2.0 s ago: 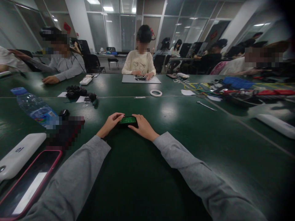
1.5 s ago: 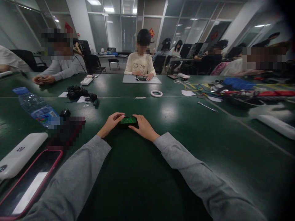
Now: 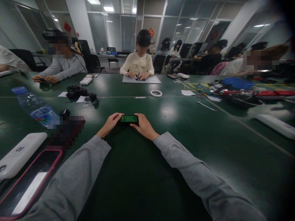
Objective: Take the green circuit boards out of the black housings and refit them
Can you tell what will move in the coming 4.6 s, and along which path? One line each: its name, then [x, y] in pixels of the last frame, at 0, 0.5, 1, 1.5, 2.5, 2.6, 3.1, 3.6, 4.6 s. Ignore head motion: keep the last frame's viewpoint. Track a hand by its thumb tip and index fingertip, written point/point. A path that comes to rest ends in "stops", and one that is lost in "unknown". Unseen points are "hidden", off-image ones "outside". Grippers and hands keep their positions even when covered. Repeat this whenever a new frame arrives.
black housing with green circuit board: [130, 120] [131, 118] [131, 119] [132, 119] [136, 114] [135, 115] [132, 115] [132, 116] [130, 117]
right hand: [131, 125]/[133, 115] [133, 123]/[135, 114] [133, 124]/[134, 115] [134, 121]/[136, 113] [140, 120]/[138, 110] [140, 121]/[137, 111] [132, 126]/[131, 116] [134, 124]/[136, 113] [133, 125]/[132, 114]

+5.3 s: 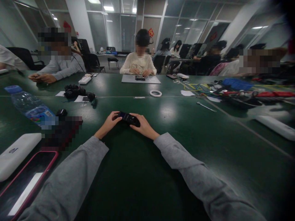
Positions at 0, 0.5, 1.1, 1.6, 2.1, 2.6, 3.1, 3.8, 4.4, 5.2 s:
left hand: [122, 117]/[120, 112] [123, 119]/[122, 113] [124, 120]/[123, 114] [123, 118]/[123, 115] [124, 119]/[123, 115] [124, 119]/[124, 115] [125, 119]/[124, 117] [124, 122]/[122, 114] [125, 120]/[123, 112] [123, 119]/[122, 111]
right hand: [132, 126]/[131, 114] [131, 124]/[131, 114] [133, 124]/[135, 114] [133, 123]/[135, 113] [133, 123]/[136, 114] [134, 124]/[136, 114] [134, 127]/[134, 115] [137, 125]/[133, 116] [134, 123]/[136, 110] [136, 123]/[137, 114]

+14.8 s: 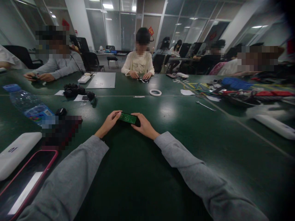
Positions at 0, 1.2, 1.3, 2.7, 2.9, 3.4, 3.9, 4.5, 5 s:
left hand: [121, 113]/[123, 112] [123, 116]/[124, 113] [124, 116]/[124, 113] [115, 111]/[115, 108] [117, 112]/[117, 109] [119, 113]/[120, 112] [122, 116]/[122, 113] [120, 114]/[122, 113] [120, 114]/[122, 113]

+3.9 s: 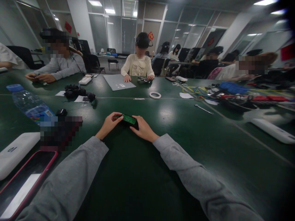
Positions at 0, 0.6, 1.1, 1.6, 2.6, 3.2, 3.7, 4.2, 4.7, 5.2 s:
right hand: [131, 128]/[132, 117] [130, 128]/[132, 116] [131, 128]/[132, 117] [131, 128]/[132, 117] [132, 128]/[134, 118] [137, 125]/[136, 115] [134, 126]/[134, 116] [132, 127]/[133, 116] [133, 125]/[135, 115] [136, 122]/[139, 114]

